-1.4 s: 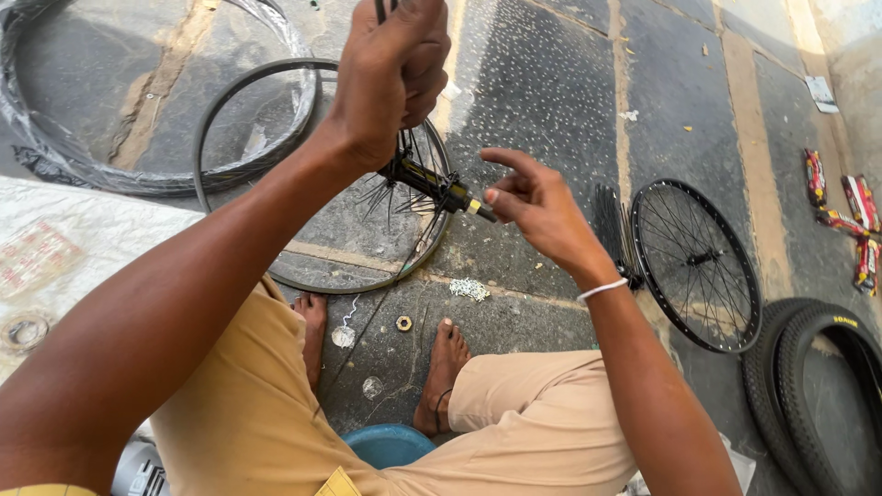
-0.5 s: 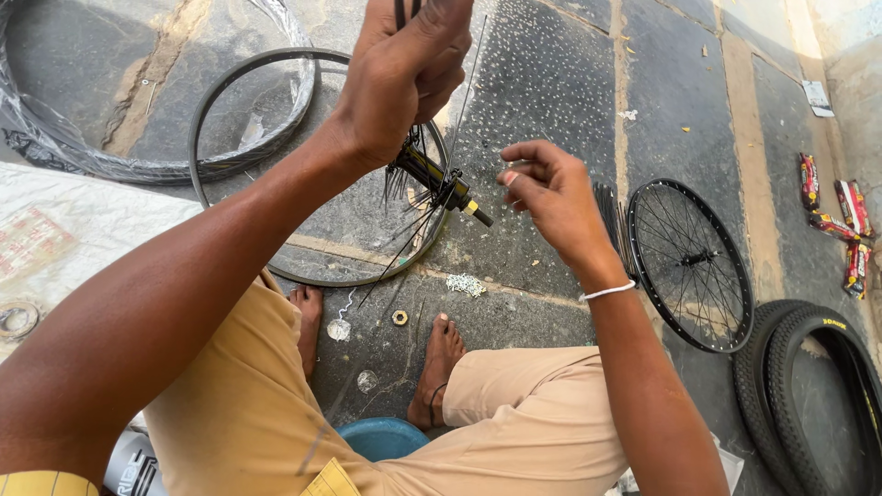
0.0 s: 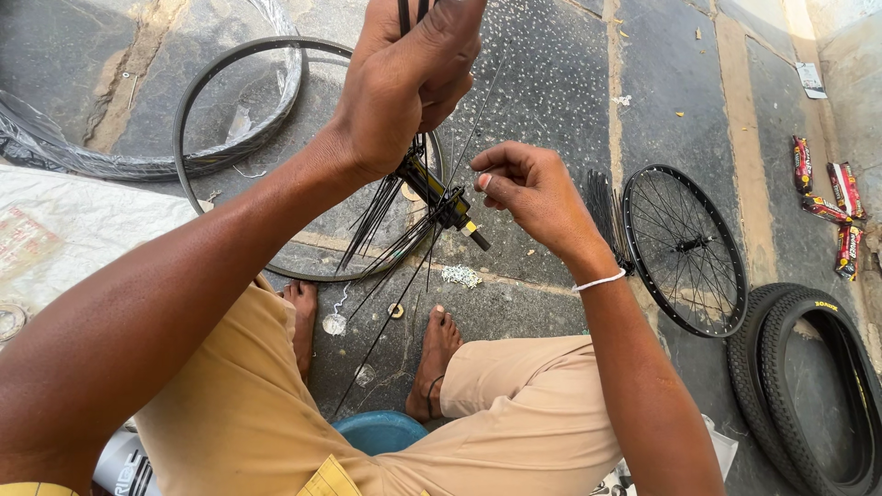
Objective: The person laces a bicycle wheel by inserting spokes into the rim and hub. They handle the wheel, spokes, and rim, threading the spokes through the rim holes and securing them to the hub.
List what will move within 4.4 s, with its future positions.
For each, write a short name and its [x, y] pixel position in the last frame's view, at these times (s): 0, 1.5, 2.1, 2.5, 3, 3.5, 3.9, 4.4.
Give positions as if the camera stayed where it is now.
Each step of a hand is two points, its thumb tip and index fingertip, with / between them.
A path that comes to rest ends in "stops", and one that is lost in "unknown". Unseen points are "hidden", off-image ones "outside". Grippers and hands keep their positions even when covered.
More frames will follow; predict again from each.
black hub with spokes: [430, 189] [412, 163] [422, 173] [430, 182] [428, 189] [422, 205] [420, 214] [397, 143]
left hand: [451, 9]/[444, 83] outside/[358, 42] outside/[328, 53] outside/[372, 69] [435, 4]/[425, 78] [472, 49]/[502, 80] [503, 74]/[491, 105] [404, 21]/[405, 33]
right hand: [480, 179]/[473, 167] [494, 168]/[489, 146] [491, 183]/[479, 168] [481, 149]/[473, 150] [507, 133]/[486, 128] [488, 148]/[448, 160] [492, 147]/[452, 173] [448, 159]/[458, 196]

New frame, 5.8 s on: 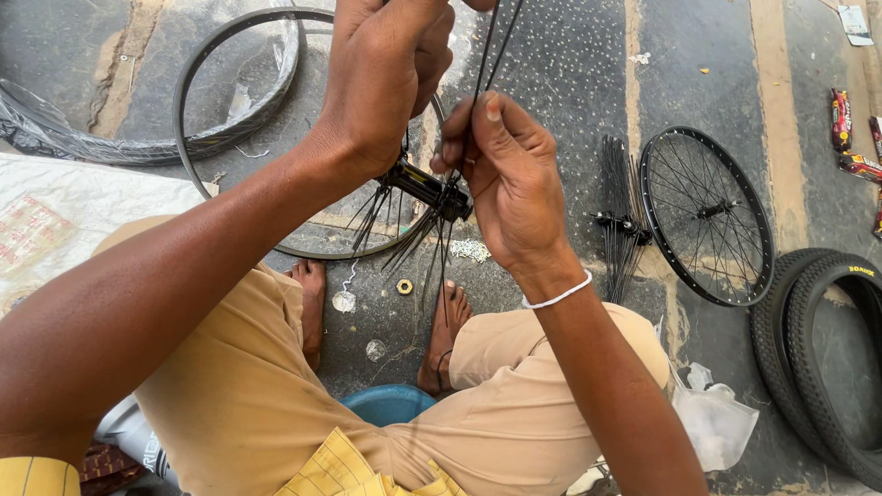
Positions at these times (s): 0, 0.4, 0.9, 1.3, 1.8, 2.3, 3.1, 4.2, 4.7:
black hub with spokes: [420, 186] [433, 202] [458, 215] [500, 210] [544, 205] [539, 202] [489, 201] [424, 230] [414, 213]
bare black bicycle rim: [311, 134] [311, 134] [311, 134] [311, 134] [317, 133] [286, 12] [365, 77] [359, 122] [372, 134]
left hand: outside/[473, 26] [471, 17]/[465, 72] [489, 116]/[451, 77] unknown
right hand: [496, 107]/[459, 131] [532, 107]/[487, 166] [579, 109]/[530, 160] [630, 124]/[572, 168] [720, 134]/[649, 171] [687, 119]/[623, 161] [584, 123]/[548, 157] [436, 143]/[436, 192] [433, 142]/[419, 180]

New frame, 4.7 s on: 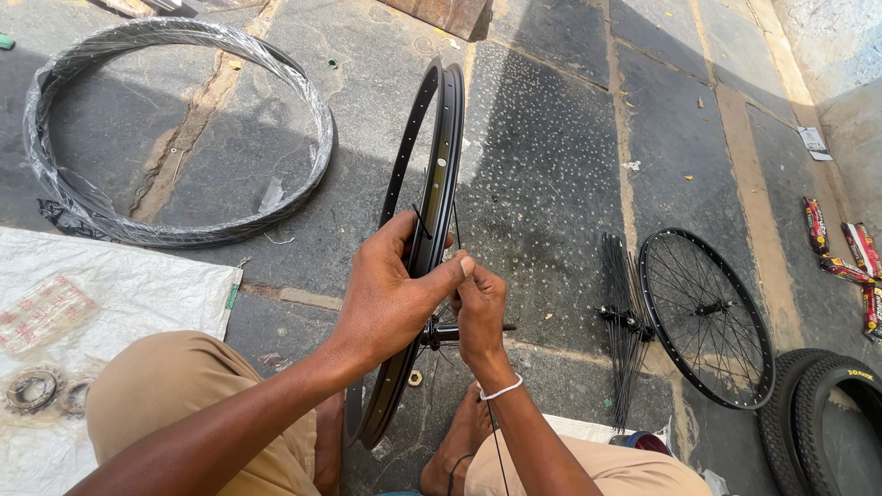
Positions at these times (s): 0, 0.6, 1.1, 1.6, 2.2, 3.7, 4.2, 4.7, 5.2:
black hub with spokes: [446, 332] [444, 333] [455, 329] [455, 319] [471, 258] [465, 271] [449, 279] [462, 299] [370, 286]
bare black bicycle rim: [409, 255] [408, 255] [421, 264] [423, 284] [413, 273] [417, 279] [428, 272] [428, 280] [428, 288]
left hand: [465, 260]/[447, 254] [463, 262]/[445, 256] [475, 261]/[472, 265] [472, 257]/[483, 261] [476, 238]/[480, 234] [471, 252]/[478, 245] [470, 244]/[482, 240] [489, 254]/[487, 274] [498, 262]/[490, 287]
right hand: [462, 260]/[447, 292] [461, 266]/[446, 296] [469, 268]/[448, 292] [542, 233]/[514, 250] [488, 360]/[504, 344] [501, 343]/[504, 344] [512, 292]/[515, 298] [521, 120]/[510, 103] [539, 122]/[527, 115]

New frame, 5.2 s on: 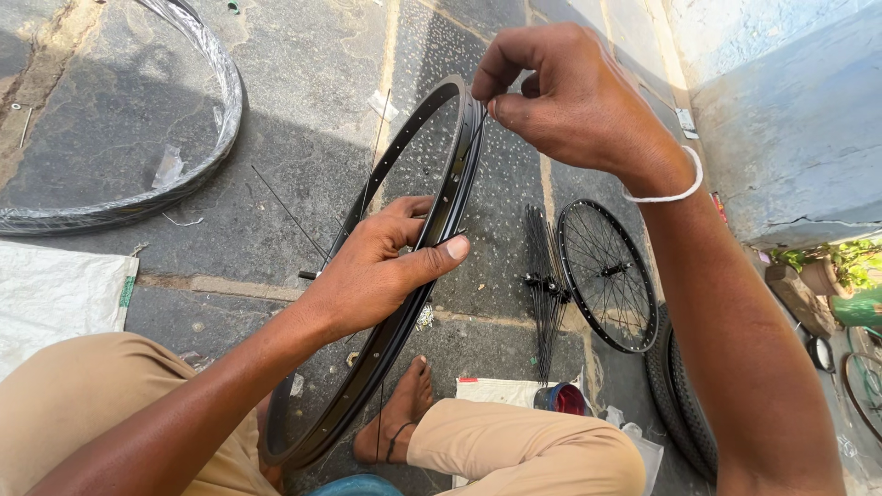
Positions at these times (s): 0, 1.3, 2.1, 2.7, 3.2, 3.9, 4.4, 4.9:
black hub with spokes: [322, 277] [323, 284] [316, 283] [342, 284] stops
silver spoke nipple: [487, 105] hidden [484, 113] [483, 91] [492, 85] [488, 89] [490, 91] [493, 95]
left hand: [461, 247]/[447, 270] [471, 255]/[466, 263] [463, 255]/[461, 258] [485, 228]/[477, 238] [499, 224]/[487, 229] [497, 224]/[473, 252] [498, 226]/[476, 253] [497, 226]/[476, 244]
right hand: [497, 103]/[485, 94] [476, 102]/[522, 123] [481, 196]/[527, 227] [529, 222]/[517, 196] [533, 200]/[524, 180] [502, 210]/[549, 200] [505, 189]/[553, 196] [527, 121]/[552, 147]

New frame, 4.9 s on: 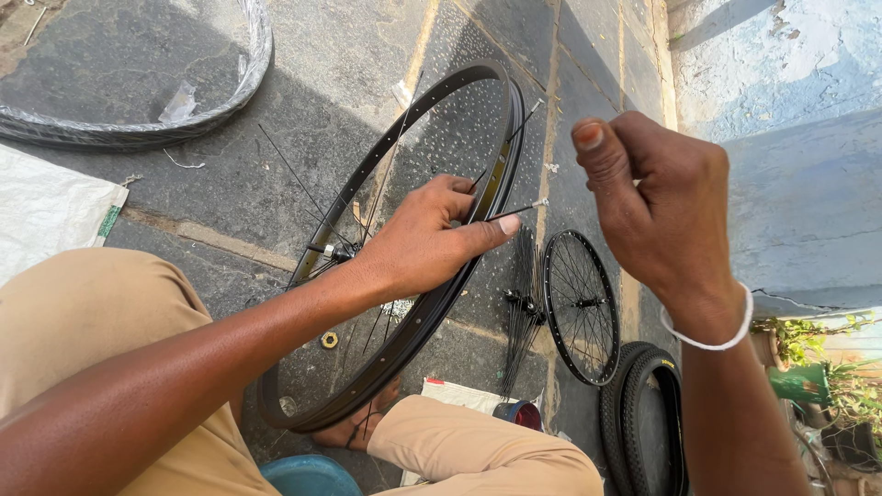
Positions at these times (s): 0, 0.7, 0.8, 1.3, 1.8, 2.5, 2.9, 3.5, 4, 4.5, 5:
black hub with spokes: [347, 255] [431, 234] [425, 225] [451, 206] [378, 186] [421, 206] [417, 208] [427, 217] [422, 239] [417, 229] [343, 214]
bare black bicycle rim: [393, 245] [407, 240] [412, 233] [424, 201] [410, 189] [432, 203] [425, 203] [430, 208] [401, 227] [403, 222] [410, 203]
left hand: [513, 229]/[484, 244] [484, 214]/[440, 154] [429, 266]/[399, 174] [418, 252]/[389, 210] [401, 249]/[375, 208] [434, 258]/[424, 200] [433, 262]/[421, 227] [435, 252]/[423, 223] [422, 256]/[392, 242] [433, 251]/[397, 240] [469, 255]/[428, 231]
right hand: [576, 131]/[584, 164] [325, 275]/[357, 250] [333, 259]/[346, 252] [371, 243]/[379, 219] [341, 204]/[345, 212] [381, 210]/[371, 195] [384, 223]/[373, 213] [397, 229]/[381, 217] [390, 331]/[396, 333] [379, 321]/[385, 331] [482, 230]/[484, 219]

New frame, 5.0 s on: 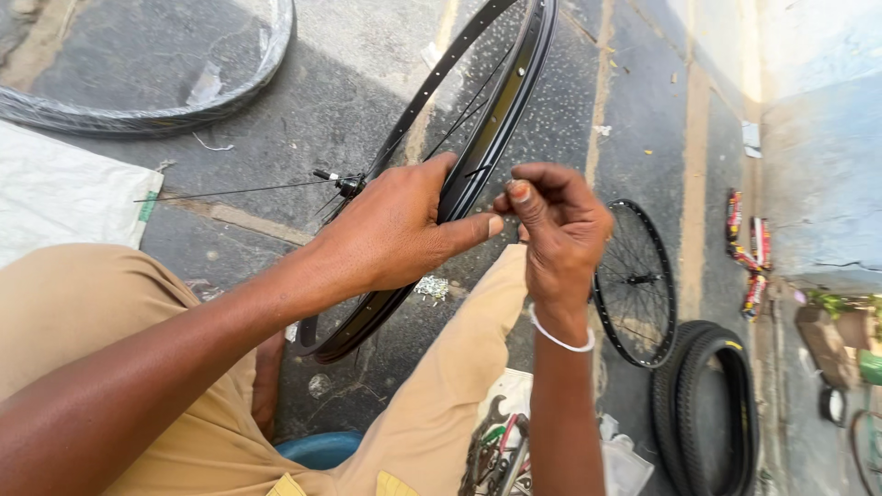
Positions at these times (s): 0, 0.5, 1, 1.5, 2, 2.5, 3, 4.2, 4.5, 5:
black hub with spokes: [358, 187] [353, 196] [349, 197] [348, 198] [353, 198] [353, 195] [350, 195] [353, 199] [349, 197] [327, 181]
bare black bicycle rim: [430, 172] [416, 175] [410, 175] [411, 174] [415, 177] [417, 172] [421, 170] [420, 173] [420, 172] [414, 177]
silver spoke nipple: hidden [505, 164] [513, 169] [519, 174] [524, 179] [515, 170] [505, 162] hidden hidden [466, 138]
left hand: [496, 229]/[452, 203] [501, 231]/[476, 198] [509, 238]/[478, 195] [502, 229]/[473, 190] [510, 238]/[471, 207] [502, 233]/[469, 200] [492, 226]/[456, 204] [491, 235]/[460, 203] [493, 228]/[462, 196] [473, 208]/[432, 198]
right hand: [516, 201]/[518, 188] [512, 174]/[499, 148] [493, 179]/[551, 183] [488, 173]/[521, 168] [499, 152]/[535, 167] [500, 166]/[514, 163] [487, 140]/[528, 152] [486, 222]/[501, 170] [502, 175]/[516, 155] [378, 257]/[387, 240]

